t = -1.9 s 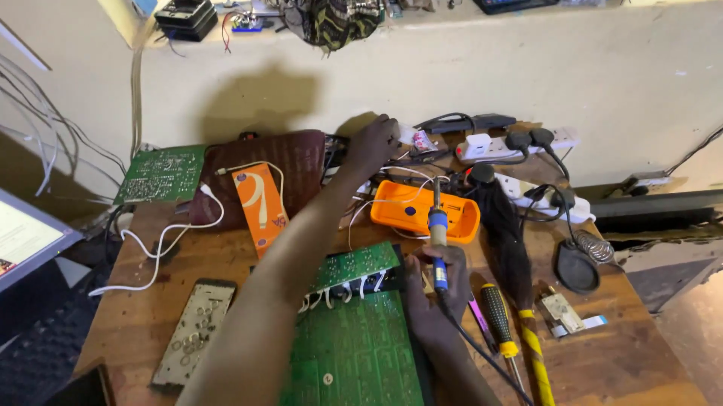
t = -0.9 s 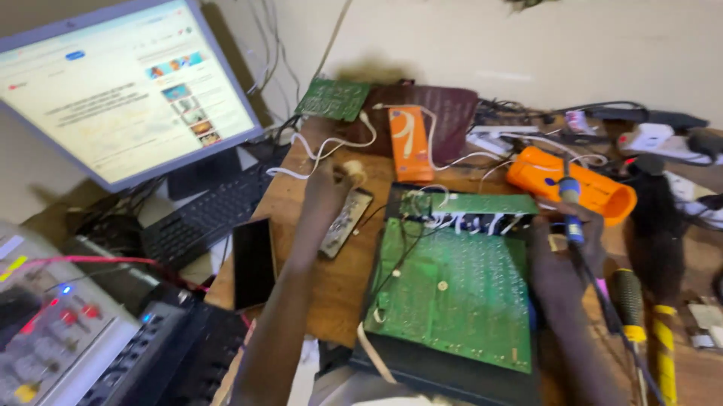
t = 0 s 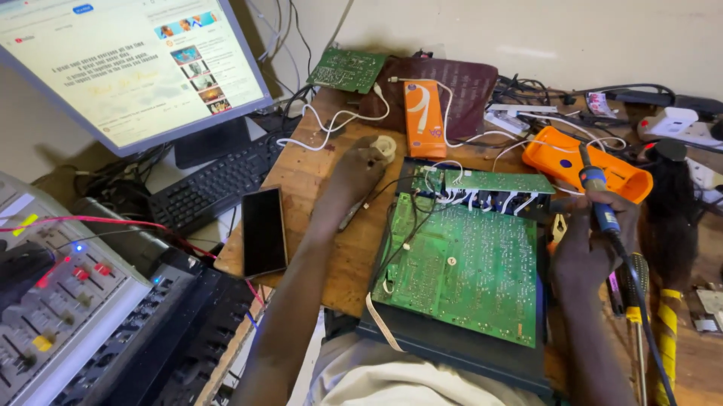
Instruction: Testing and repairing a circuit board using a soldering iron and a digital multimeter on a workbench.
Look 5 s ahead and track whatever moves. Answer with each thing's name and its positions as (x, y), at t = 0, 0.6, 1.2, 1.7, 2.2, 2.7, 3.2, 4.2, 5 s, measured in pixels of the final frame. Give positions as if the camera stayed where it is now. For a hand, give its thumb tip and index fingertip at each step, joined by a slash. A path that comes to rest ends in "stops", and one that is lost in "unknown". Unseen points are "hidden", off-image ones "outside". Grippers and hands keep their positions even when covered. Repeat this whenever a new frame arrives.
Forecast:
blue soldering iron: (596, 192) (595, 197) (600, 197) (634, 211) (638, 215) (623, 226) (613, 228) (609, 227) (605, 227)
left hand: (384, 163)/(385, 160) (356, 240)/(353, 239) (356, 249)/(342, 239) (446, 213)/(440, 209) (475, 187)/(482, 189) (503, 183)/(523, 153) (506, 187)/(541, 149) (507, 190)/(550, 150) (508, 190)/(550, 149)
right hand: (587, 196)/(594, 201) (589, 199)/(597, 206) (591, 207)/(601, 202) (637, 216)/(645, 216) (657, 225)/(663, 218) (646, 231)/(638, 223) (636, 234)/(629, 227) (629, 234)/(620, 229) (625, 236)/(617, 233)

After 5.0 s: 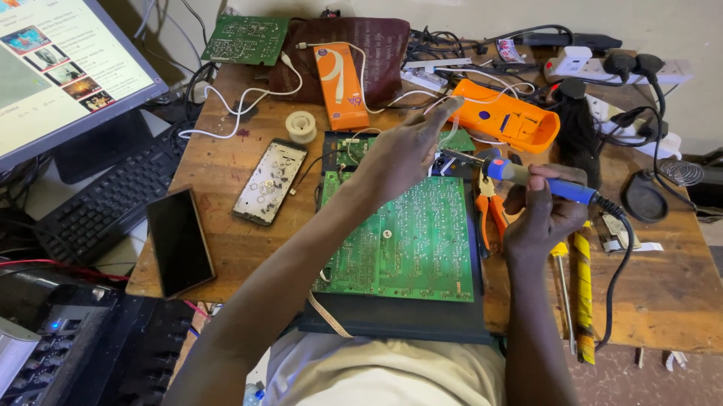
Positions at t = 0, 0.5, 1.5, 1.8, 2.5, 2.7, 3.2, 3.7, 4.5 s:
blue soldering iron: (520, 174) (519, 173) (523, 173) (522, 173) (531, 174) (536, 173) (530, 180) (531, 179) (550, 160)
narrow green circuit board with white wires: (447, 141) (447, 141) (447, 141) (447, 141) (421, 142) (424, 143) stops
left hand: (426, 151)/(458, 102) (426, 151)/(464, 100) (430, 147)/(444, 110) (410, 131)/(429, 110) (423, 157)/(422, 111) (418, 164)/(422, 122) (423, 175)/(429, 133) (424, 174)/(427, 135) (424, 161)/(423, 134)
right hand: (537, 180)/(531, 178) (538, 180)/(530, 176) (543, 178)/(537, 174) (542, 176)/(536, 175) (555, 178)/(549, 177) (560, 179)/(554, 178) (554, 180)/(547, 181) (556, 182)/(547, 183) (571, 171)/(572, 167)

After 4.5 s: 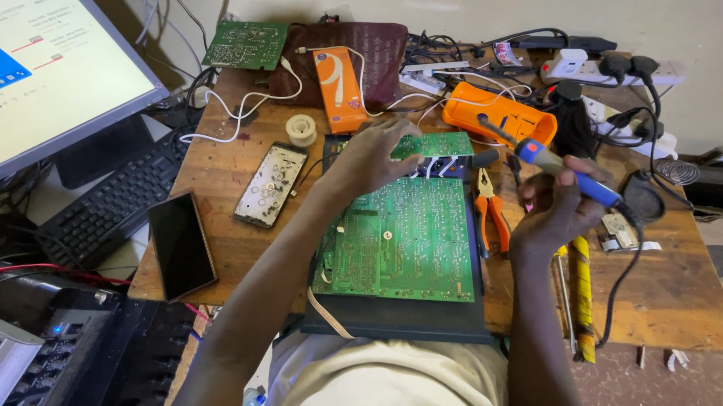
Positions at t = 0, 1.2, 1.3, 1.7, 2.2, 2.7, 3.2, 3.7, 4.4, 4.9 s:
blue soldering iron: (547, 161) (479, 129) (478, 129) (478, 130) (479, 130) (477, 130) (477, 131) (489, 131) stops
left hand: (422, 163)/(421, 137) (431, 158)/(424, 128) (432, 157)/(425, 129) (431, 156)/(424, 128) (429, 154)/(424, 127) (429, 156)/(423, 128) (422, 152)/(419, 131) (432, 184)/(416, 184) stops
right hand: (567, 172)/(568, 168) (443, 155)/(469, 138) (442, 154)/(470, 138) (443, 152)/(469, 136) (439, 154)/(471, 135) (439, 153)/(470, 135) (438, 155)/(466, 135) (444, 159)/(478, 133) (448, 156)/(486, 132) (448, 154)/(487, 130)

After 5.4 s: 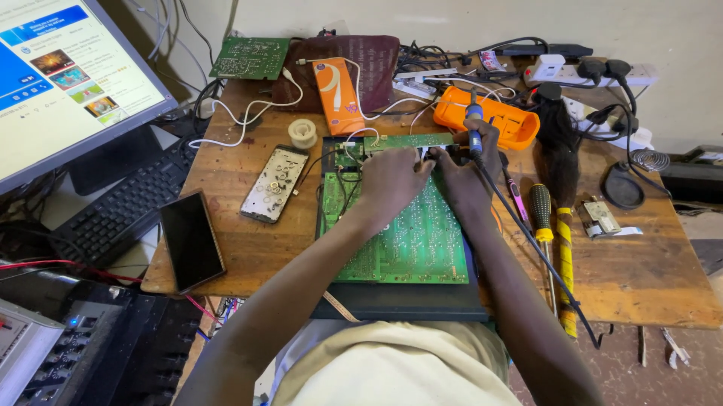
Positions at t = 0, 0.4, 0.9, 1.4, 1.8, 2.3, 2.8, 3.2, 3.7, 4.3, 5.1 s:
blue soldering iron: (474, 124) (471, 123) (471, 122) (467, 123) (467, 123) (467, 124) (490, 128) (490, 133) (480, 129) stops
narrow green circuit board with white wires: (411, 141) (429, 141) (429, 141) (430, 140) (432, 141) (431, 140) (420, 141) (415, 143) stops
left hand: (430, 171)/(413, 175) (416, 157)/(415, 146) (422, 152)/(416, 148) (420, 149)/(412, 150) (423, 153)/(416, 153) (422, 153)/(417, 152) (402, 158)/(404, 141) (382, 158)/(381, 146) (381, 151)/(381, 147) stops
right hand: (438, 146)/(470, 121) (433, 150)/(466, 121) (435, 146)/(465, 120) (433, 148)/(461, 120) (433, 149)/(460, 123) (431, 151)/(459, 127) (464, 140)/(492, 126) (466, 146)/(489, 130) (446, 152)/(476, 129) (448, 150)/(478, 129) (449, 147)/(477, 128)

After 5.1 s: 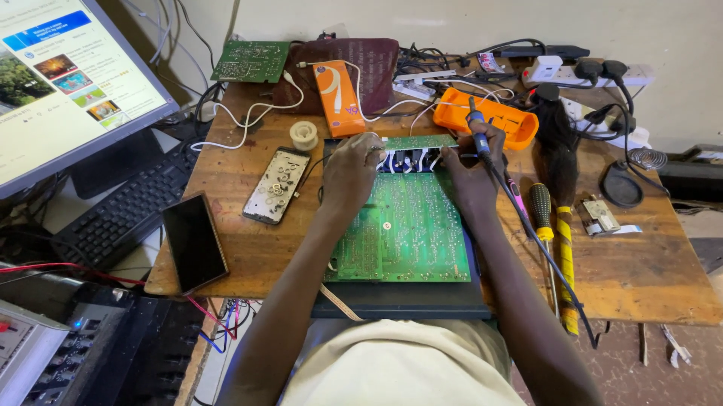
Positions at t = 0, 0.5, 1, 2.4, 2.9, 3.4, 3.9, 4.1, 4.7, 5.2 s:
narrow green circuit board with white wires: (413, 142) (414, 142) (414, 142) (417, 142) (438, 142) stops
left hand: (381, 152)/(382, 148) (387, 155)/(384, 149) (383, 157)/(382, 148) (410, 161)/(392, 140) (440, 149)/(424, 149) (435, 151)/(424, 152) (437, 155)/(428, 147) (438, 156)/(430, 149) (438, 155)/(430, 148) (441, 153)/(435, 117)

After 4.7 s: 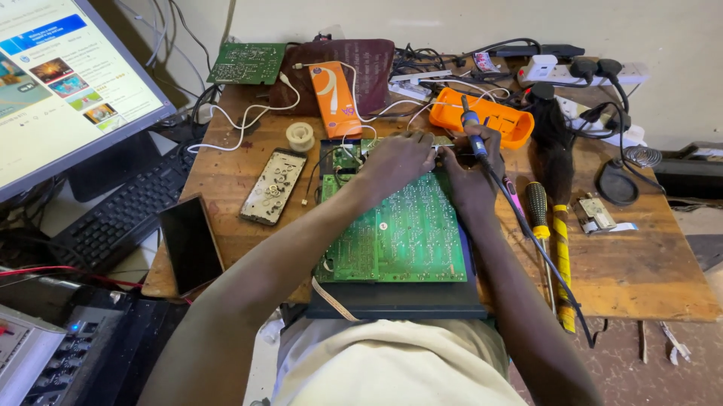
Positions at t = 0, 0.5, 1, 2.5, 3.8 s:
blue soldering iron: (473, 129) (477, 131) (514, 137) (708, 171) (638, 157)
narrow green circuit board with white wires: (441, 141) (435, 141) (419, 142) (406, 146) (406, 146)
left hand: (435, 155)/(426, 148) (437, 152)/(431, 116) (420, 154)/(413, 126) (409, 169)/(409, 128) (371, 208)/(368, 177)
right hand: (444, 146)/(471, 128) (448, 147)/(475, 130) (491, 139)/(513, 132) outside/(722, 172) (597, 172)/(587, 191)

